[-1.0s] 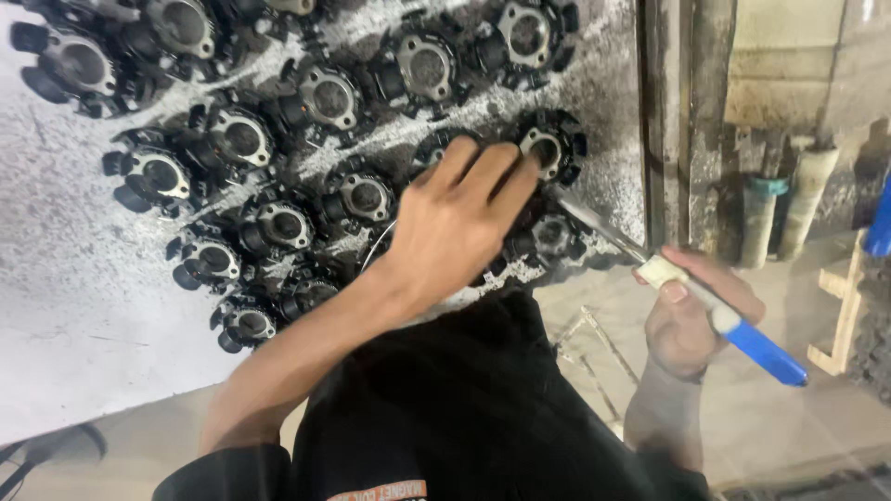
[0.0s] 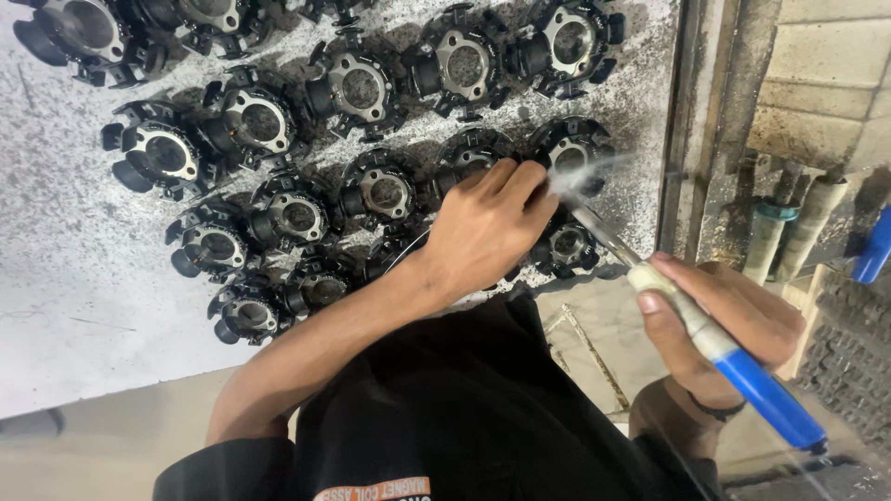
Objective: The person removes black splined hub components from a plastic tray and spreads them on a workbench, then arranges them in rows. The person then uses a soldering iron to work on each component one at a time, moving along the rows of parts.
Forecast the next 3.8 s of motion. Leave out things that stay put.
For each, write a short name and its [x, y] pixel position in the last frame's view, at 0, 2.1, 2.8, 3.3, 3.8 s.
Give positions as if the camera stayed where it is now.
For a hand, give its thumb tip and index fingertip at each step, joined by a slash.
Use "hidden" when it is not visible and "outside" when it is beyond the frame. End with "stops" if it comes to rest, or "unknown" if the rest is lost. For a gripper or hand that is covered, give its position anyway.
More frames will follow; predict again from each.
blue-handled soldering iron: [677, 305] [742, 37] outside outside outside
thin solder wire: [411, 248] [377, 217] [396, 203] [397, 188] [398, 178]
left hand: [532, 210]/[539, 193] outside outside unknown
right hand: [649, 293]/[668, 258] [743, 22]/outside outside outside outside

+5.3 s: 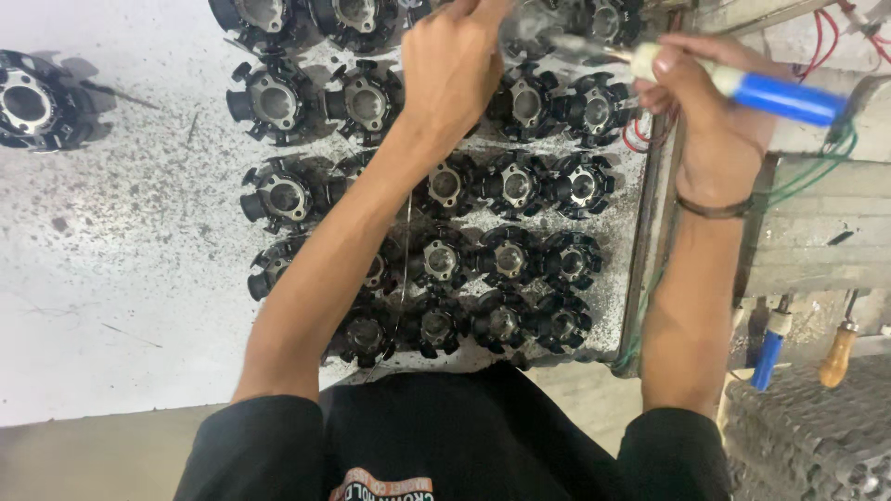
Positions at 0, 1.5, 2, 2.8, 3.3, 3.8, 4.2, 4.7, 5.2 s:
blue-handled soldering iron: [682, 68] [605, 296] [601, 289] [603, 262] [600, 274] [598, 284] [589, 360] [586, 357] [606, 364]
thin solder wire: [409, 230] hidden [381, 315] [387, 262] [390, 235] [381, 275] [373, 313] [382, 306] [383, 323]
left hand: [483, 48]/[503, 13] [470, 208]/[492, 191] [475, 210]/[490, 199] [483, 214]/[502, 186] [488, 211]/[492, 182] [471, 258]/[482, 233] [459, 286]/[475, 265] [473, 287]/[484, 271] [439, 308]/[457, 288]
right hand: [662, 63]/[660, 46] [600, 295]/[620, 280] [593, 282]/[604, 262] [590, 258]/[604, 243] unknown

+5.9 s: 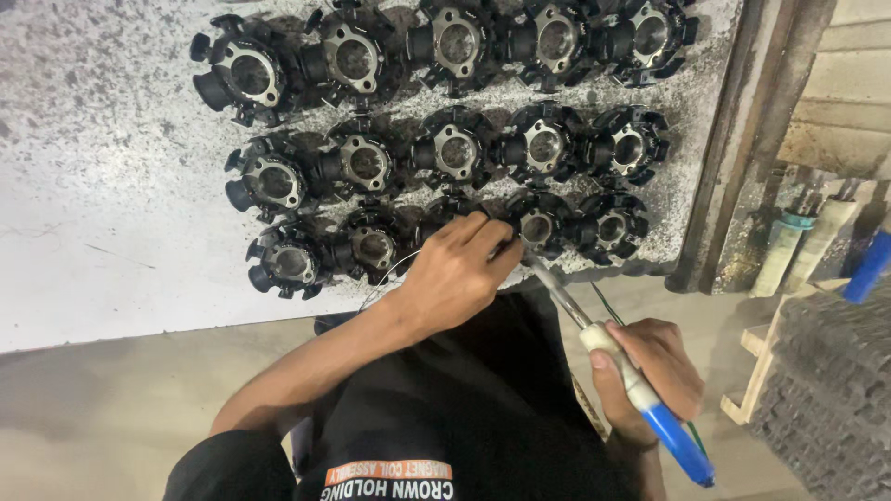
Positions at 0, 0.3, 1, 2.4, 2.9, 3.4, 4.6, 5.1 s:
blue-handled soldering iron: [613, 356] [639, 350] [555, 349] [539, 296] [622, 198] [589, 167] [619, 47] outside
thin solder wire: [400, 263] hidden hidden [342, 251] hidden hidden [331, 238] [335, 221]
left hand: [498, 264]/[511, 248] [482, 262]/[499, 242] [408, 277]/[433, 252] [436, 207]/[445, 175] [397, 83]/[387, 46] [441, 94]/[447, 76] outside outside
right hand: [592, 347]/[611, 323] [624, 345]/[644, 316] [538, 345]/[553, 315] [530, 296]/[541, 257] [637, 219]/[630, 168] [589, 174]/[604, 126] [623, 49]/outside outside

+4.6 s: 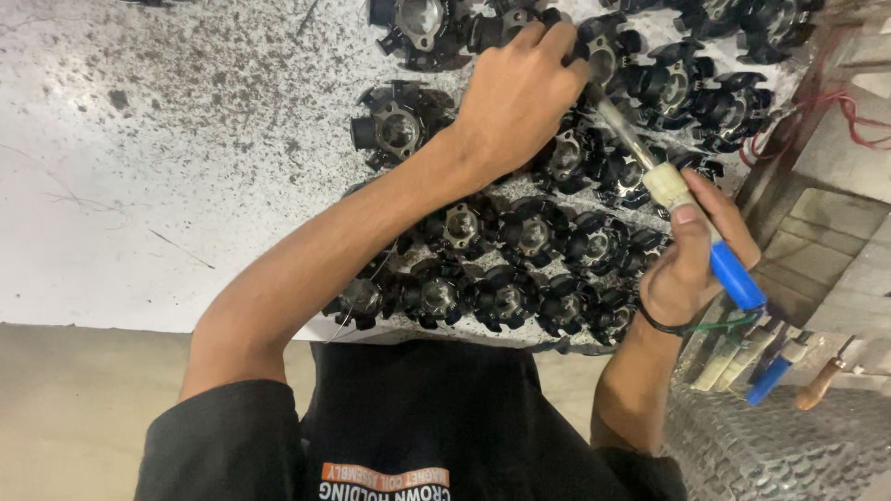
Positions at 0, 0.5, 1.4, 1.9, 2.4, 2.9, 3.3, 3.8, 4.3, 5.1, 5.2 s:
blue-handled soldering iron: [679, 203] [738, 163] [746, 93] [792, 22] [703, 56] [682, 21] outside [649, 135] [641, 155] [619, 226] [604, 251]
thin solder wire: [379, 271] [394, 259] [383, 245] [384, 230] [384, 215] [385, 199] [387, 218] [359, 230] [369, 255] [325, 319] [318, 328]
left hand: [551, 85]/[571, 70] [547, 103]/[575, 57] outside outside unknown
right hand: [685, 208]/[697, 175] [753, 164]/[746, 139] [766, 105]/[773, 73] [799, 27]/outside [726, 64]/[724, 24] [700, 33]/outside outside [679, 131]/[673, 94] [652, 163]/[653, 126] [639, 233]/[631, 201] [617, 262]/[622, 225]

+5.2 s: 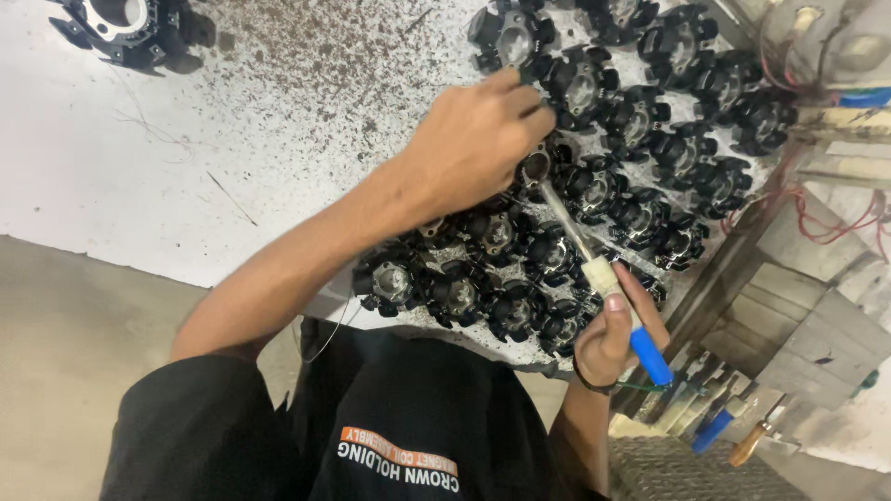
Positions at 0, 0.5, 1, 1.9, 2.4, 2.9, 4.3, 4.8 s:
blue-handled soldering iron: [608, 287] [604, 287] [632, 302] [531, 371] [523, 419] [508, 424] [455, 399] [536, 352]
thin solder wire: [344, 309] hidden hidden [340, 272] [268, 325] [288, 320] [242, 315] [223, 313]
left hand: [517, 123]/[536, 112] [498, 185]/[510, 175] [491, 169]/[513, 158] [459, 262]/[470, 248] [405, 314]/[430, 284] [416, 331]/[433, 309] [362, 312]/[378, 292] [330, 277]/[339, 268]
right hand: [619, 298]/[626, 267] [608, 290]/[617, 264] [636, 311]/[632, 286] [527, 367]/[544, 341] [525, 422]/[537, 395] [503, 424]/[518, 398] [453, 404]/[458, 377] [547, 368]/[562, 342]

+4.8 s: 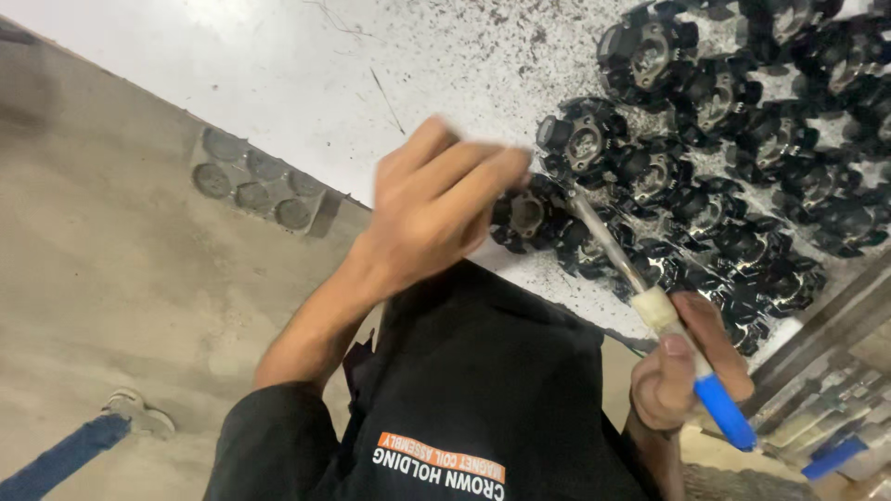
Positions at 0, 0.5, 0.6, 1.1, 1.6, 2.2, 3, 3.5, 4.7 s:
blue-handled soldering iron: [665, 323] [652, 292] [656, 289] [699, 289] [715, 228] [742, 185] [840, 114] [880, 78] outside
left hand: [485, 188]/[511, 169] [518, 178]/[548, 152] [524, 180]/[547, 155] [527, 160]/[548, 132] [603, 60]/[618, 42] [600, 86]/[613, 79] outside outside outside
right hand: [679, 341]/[701, 316] [655, 305]/[674, 274] [651, 295]/[672, 262] [692, 288]/[712, 258] [725, 246]/[740, 218] [738, 190]/[767, 155] [862, 129]/[887, 99] outside outside

